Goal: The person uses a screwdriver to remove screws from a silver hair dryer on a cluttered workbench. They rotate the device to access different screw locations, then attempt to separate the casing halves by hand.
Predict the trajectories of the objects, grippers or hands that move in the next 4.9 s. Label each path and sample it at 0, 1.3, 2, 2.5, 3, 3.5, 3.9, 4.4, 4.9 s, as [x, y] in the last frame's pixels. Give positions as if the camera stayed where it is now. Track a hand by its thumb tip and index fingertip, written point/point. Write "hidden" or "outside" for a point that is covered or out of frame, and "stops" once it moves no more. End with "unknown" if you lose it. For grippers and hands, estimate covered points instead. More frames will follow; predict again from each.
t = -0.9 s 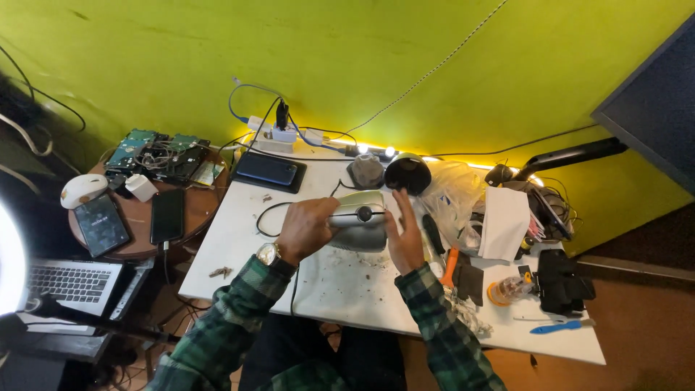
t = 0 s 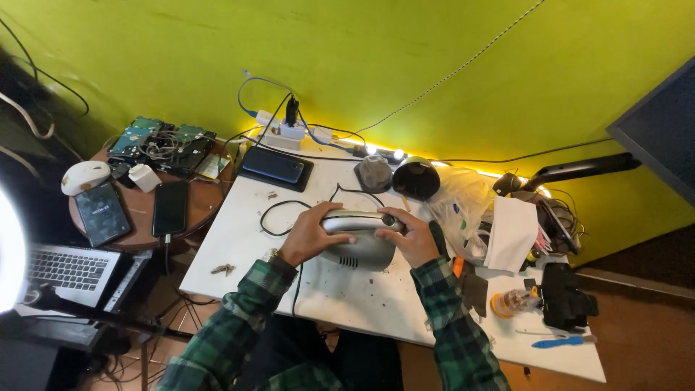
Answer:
silver hair dryer: [357, 239] [389, 240] [373, 236] [357, 235] [360, 239] [354, 241] [356, 222] [365, 225] [345, 228]
left hand: [353, 239]/[343, 209] [391, 249]/[375, 213] [365, 226]/[356, 206] [335, 225]/[330, 208] [354, 230]/[364, 207] [374, 231]/[358, 214] [357, 209]/[339, 201] [339, 201]/[336, 216] [313, 205]/[318, 223]
right hand: [376, 234]/[381, 211] [431, 207]/[418, 219] [400, 198]/[398, 214] [401, 207]/[372, 208] [364, 221]/[372, 209] [380, 217]/[374, 206] [375, 243]/[401, 207] [381, 238]/[396, 213] [362, 216]/[378, 221]

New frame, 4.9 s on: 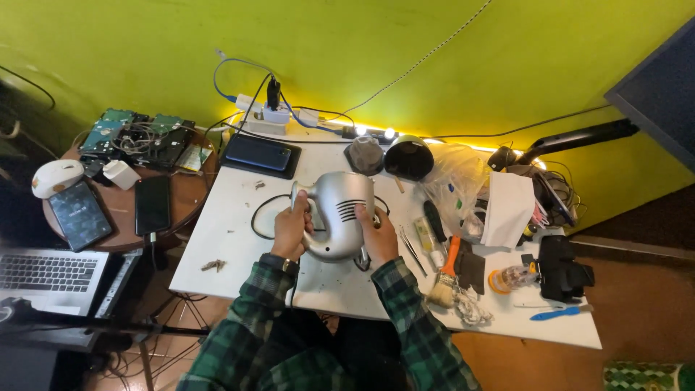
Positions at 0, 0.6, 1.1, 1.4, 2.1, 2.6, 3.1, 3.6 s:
left hand: [302, 192]/[309, 211] [300, 203]/[308, 222] [324, 213]/[319, 222] [325, 228]/[315, 224] [333, 233]/[324, 241] [267, 217]/[268, 218] [228, 226]/[234, 222] [243, 228]/[246, 224]
right hand: [353, 202]/[370, 205] [348, 226]/[371, 212] [374, 225]/[381, 206] [378, 223]/[384, 212] [390, 219]/[395, 209] [313, 220]/[312, 214] [248, 233]/[241, 228] [248, 230]/[246, 226]

